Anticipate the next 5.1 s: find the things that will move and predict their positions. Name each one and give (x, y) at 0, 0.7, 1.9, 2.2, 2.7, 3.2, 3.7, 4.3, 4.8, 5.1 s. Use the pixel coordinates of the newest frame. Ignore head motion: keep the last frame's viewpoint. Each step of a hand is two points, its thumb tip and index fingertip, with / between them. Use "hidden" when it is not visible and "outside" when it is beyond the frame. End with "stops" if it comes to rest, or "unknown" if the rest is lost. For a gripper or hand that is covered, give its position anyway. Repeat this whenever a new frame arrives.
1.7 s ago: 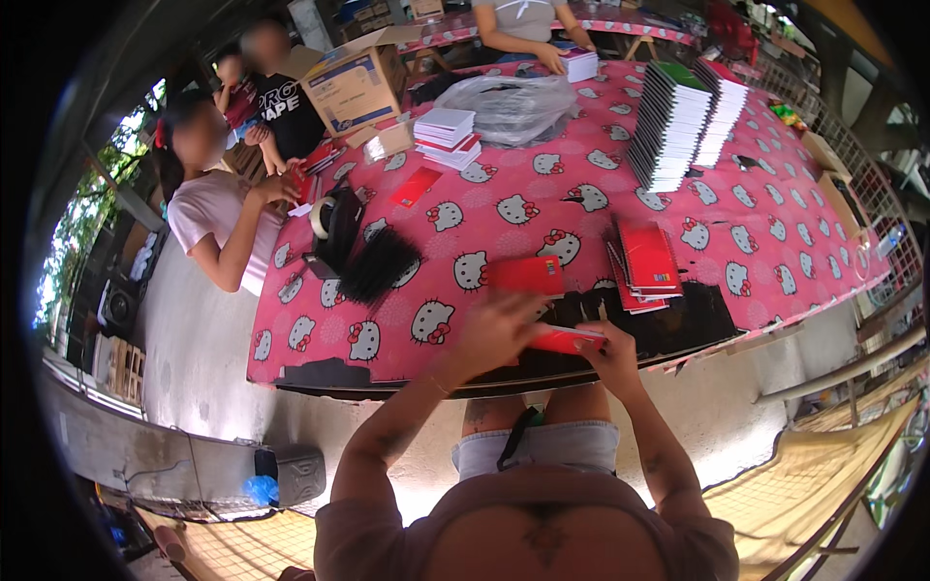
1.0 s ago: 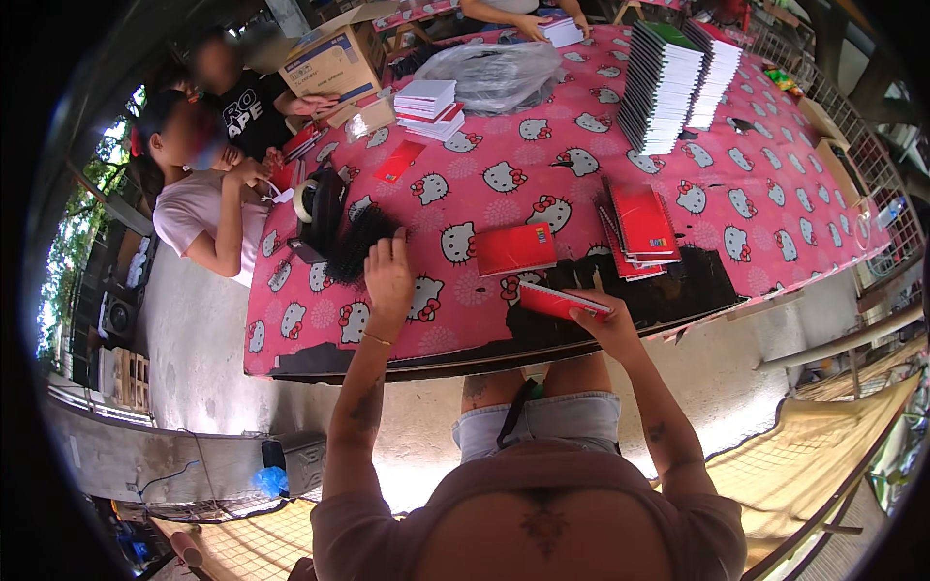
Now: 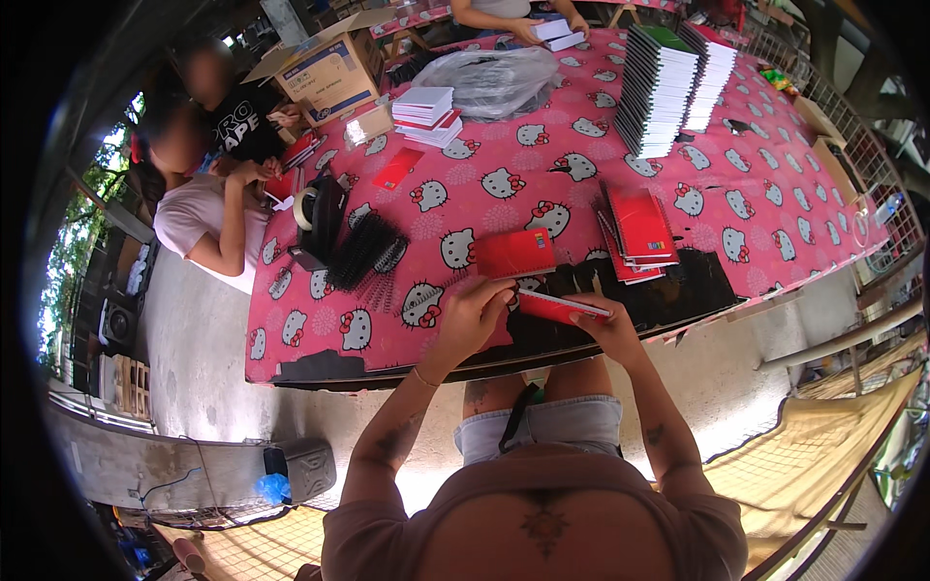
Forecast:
red notebook: (562, 308) (569, 312) (552, 311) (547, 310) (540, 309) (572, 319) (577, 331) (663, 219) (645, 229) (645, 229)
red notebook: (516, 253) (516, 253) (516, 253) (516, 253) (516, 253) (516, 253) (516, 253) (514, 248) (563, 309) (557, 304)
black spiral coil: (501, 295) (525, 281) (546, 302) (543, 302) (542, 299) hidden hidden hidden hidden hidden
left hand: (509, 296)/(511, 281) (552, 309)/(530, 260) (569, 373)/(563, 322) (571, 363)/(561, 310) (580, 364)/(577, 312) (574, 317)/(571, 305) (577, 331)/(578, 314) (512, 279)/(522, 258) (526, 293)/(526, 271) (452, 278)/(450, 265)
right hand: (573, 316)/(566, 298) (571, 319)/(566, 300) (564, 320)/(556, 299) (561, 327)/(557, 303) (564, 326)/(558, 305) (597, 319)/(592, 307) (595, 326)/(597, 321) (664, 208)/(678, 181) (573, 320)/(583, 282) (569, 312)/(567, 294)

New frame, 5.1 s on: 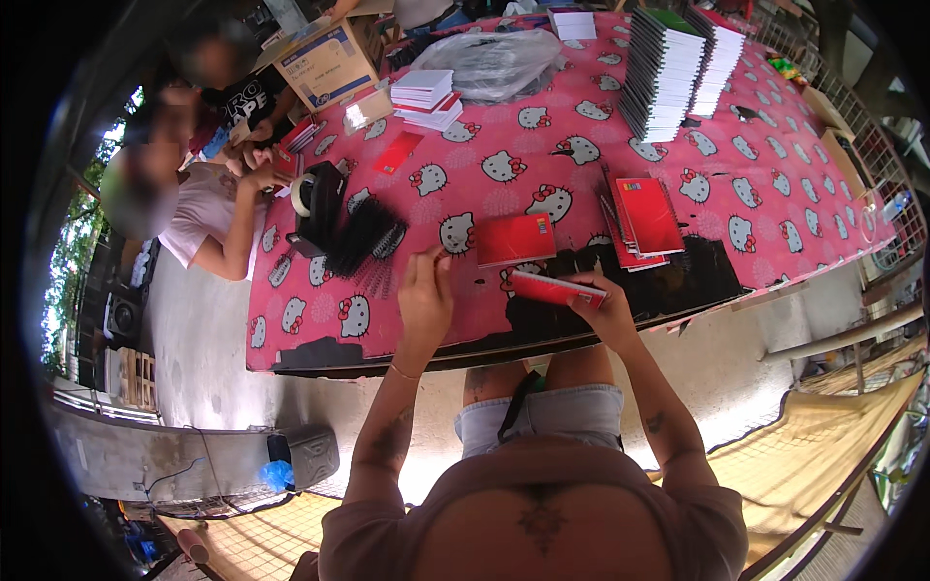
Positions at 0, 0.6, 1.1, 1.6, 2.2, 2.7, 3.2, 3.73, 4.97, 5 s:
red notebook: (558, 290) (567, 295) (569, 304) (582, 298) (581, 300) (553, 299) (577, 307) (581, 304) (650, 213) (650, 213)
red notebook: (514, 238) (514, 238) (514, 238) (514, 238) (514, 238) (514, 238) (514, 238) (514, 238) (572, 290) (571, 293)
black spiral coil: (443, 259) (502, 281) (530, 283) (551, 268) (555, 276) (547, 289) hidden hidden hidden hidden
left hand: (449, 263)/(447, 250) (506, 286)/(504, 270) (536, 296)/(533, 271) (566, 350)/(553, 285) (572, 332)/(561, 271) (582, 352)/(582, 298) (577, 309)/(578, 284) (585, 306)/(583, 292) (453, 245)/(448, 235) (422, 236)/(414, 230)
right hand: (570, 299)/(568, 280) (577, 303)/(569, 284) (582, 312)/(573, 293) (589, 306)/(584, 283) (581, 305)/(572, 281) (570, 316)/(561, 293) (574, 315)/(575, 286) (604, 302)/(598, 295) (589, 301)/(595, 282) (590, 301)/(596, 284)

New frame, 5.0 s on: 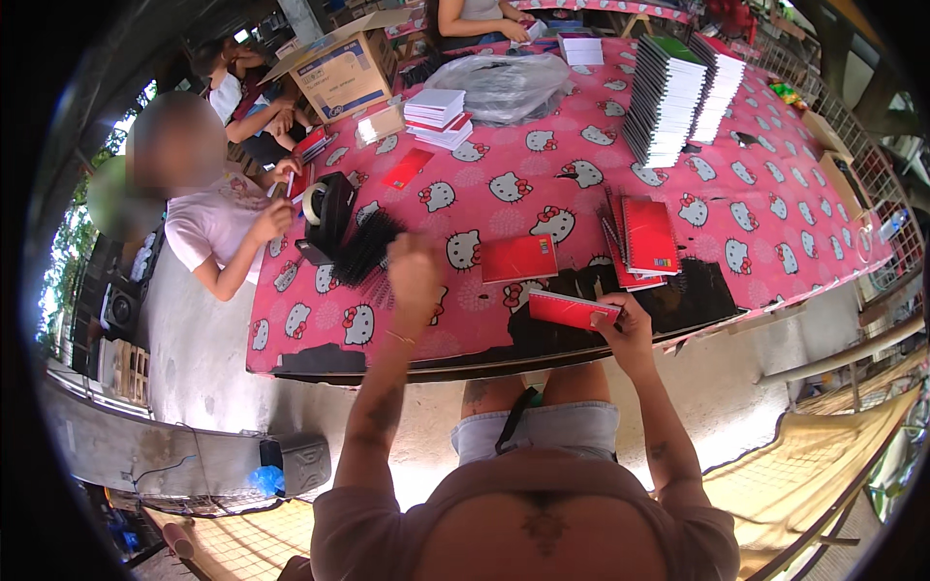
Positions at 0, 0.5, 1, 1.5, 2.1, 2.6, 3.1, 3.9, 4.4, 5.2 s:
red notebook: (574, 311) (569, 311) (570, 313) (582, 315) (578, 332) (576, 330) (578, 327) (580, 320) (573, 323) (580, 319)
black spiral coil: hidden (501, 296) (512, 293) (539, 277) (557, 304) (564, 308) (570, 301) hidden hidden hidden
left hand: (433, 250)/(426, 243) (501, 301)/(506, 289) (518, 298)/(517, 284) (558, 346)/(543, 290) (566, 355)/(557, 294) (558, 318)/(561, 296) (582, 333)/(562, 262) (594, 349)/(584, 288) (579, 336)/(576, 301) (596, 340)/(581, 279)
right hand: (592, 319)/(599, 304) (579, 320)/(574, 302) (578, 320)/(574, 305) (589, 320)/(587, 299) (586, 335)/(580, 311) (584, 334)/(580, 311) (582, 331)/(578, 307) (573, 326)/(569, 311) (567, 327)/(563, 312) (573, 331)/(566, 308)

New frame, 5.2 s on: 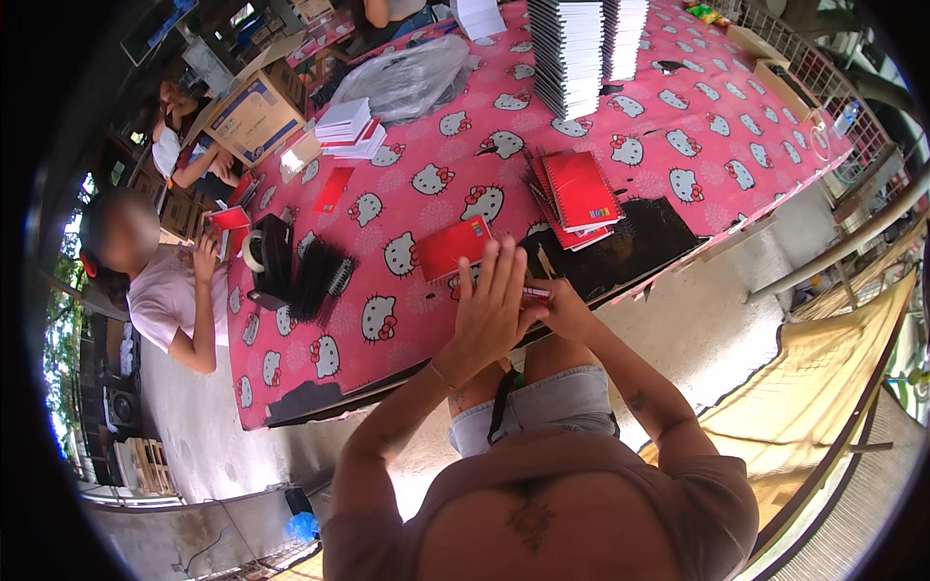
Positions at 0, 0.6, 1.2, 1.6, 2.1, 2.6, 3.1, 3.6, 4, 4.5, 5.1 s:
red notebook: (527, 293) (530, 293) (532, 304) (532, 307) (585, 168) (578, 183) stops
red notebook: (455, 247) (455, 247) (455, 247) (455, 247) (454, 248) (506, 312) (507, 282) (504, 282) (514, 284) (509, 283) (506, 286)
black spiral coil: hidden hidden hidden hidden hidden hidden hidden hidden hidden (335, 272) (439, 291)
left hand: (547, 312)/(514, 254) (531, 298)/(527, 275) (531, 300)/(526, 289) (530, 307)/(528, 293) (466, 241)/(450, 210) (503, 337)/(514, 306) (494, 299)/(495, 264) (489, 289)/(477, 259) (480, 285)/(471, 257) (349, 266)/(342, 260) (450, 298)/(445, 285)
right hand: (525, 307)/(511, 286) (539, 299)/(531, 279) (555, 295)/(551, 288) (551, 299)/(554, 291) (585, 161)/(584, 138) (534, 356)/(503, 282) (522, 291)/(527, 253) (519, 291)/(524, 257) (525, 288)/(529, 264) (519, 287)/(519, 271) (519, 290)/(510, 275)

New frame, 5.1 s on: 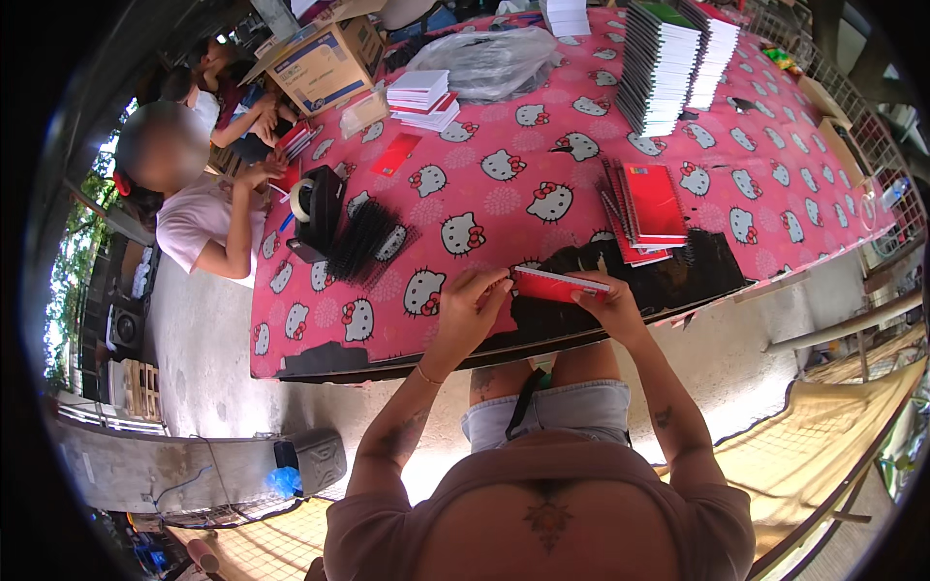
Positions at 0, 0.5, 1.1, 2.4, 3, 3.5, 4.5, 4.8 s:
red notebook: (562, 286) (559, 288) (563, 298) (572, 300) (557, 293) (584, 303) (648, 204) hidden
stack of red spiral notebooks: (645, 211) (645, 211) (645, 211) (645, 211) (645, 211) (645, 211) (636, 214) (620, 219)
black spiral coil: (497, 277) (497, 272) (519, 282) (561, 279) (556, 281) hidden hidden hidden
left hand: (506, 286)/(505, 272) (502, 280)/(496, 270) (524, 291)/(525, 268) (580, 293)/(559, 225) (590, 350)/(585, 293) (587, 304)/(586, 293) (608, 183)/(599, 174) (612, 188)/(622, 192)
right hand: (574, 294)/(567, 277) (575, 294)/(567, 278) (576, 303)/(567, 288) (569, 306)/(561, 287) (574, 305)/(570, 285) (601, 311)/(598, 291) (656, 182)/(644, 193) (643, 197)/(648, 200)

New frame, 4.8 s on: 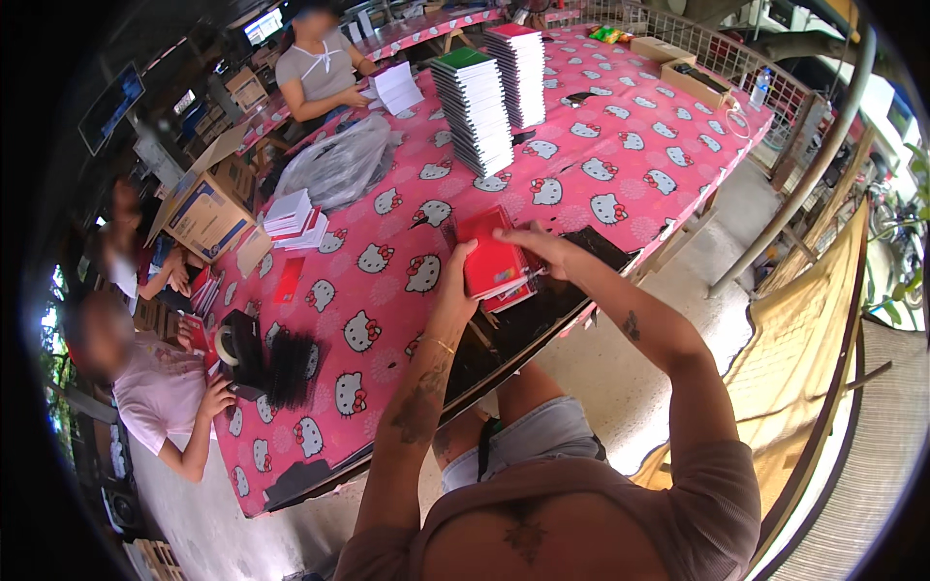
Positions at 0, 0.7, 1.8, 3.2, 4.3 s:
stack of red spiral notebooks: (493, 260) (540, 285) (537, 253) (522, 243) (522, 243)
left hand: (469, 238)/(483, 237) (498, 240)/(551, 242) (493, 234)/(522, 232) (287, 222)/(279, 233) (270, 228)/(274, 233)
right hand: (496, 234)/(513, 232) (512, 336)/(592, 276) (542, 235)/(547, 204) (384, 307)/(382, 291) (313, 249)/(316, 231)

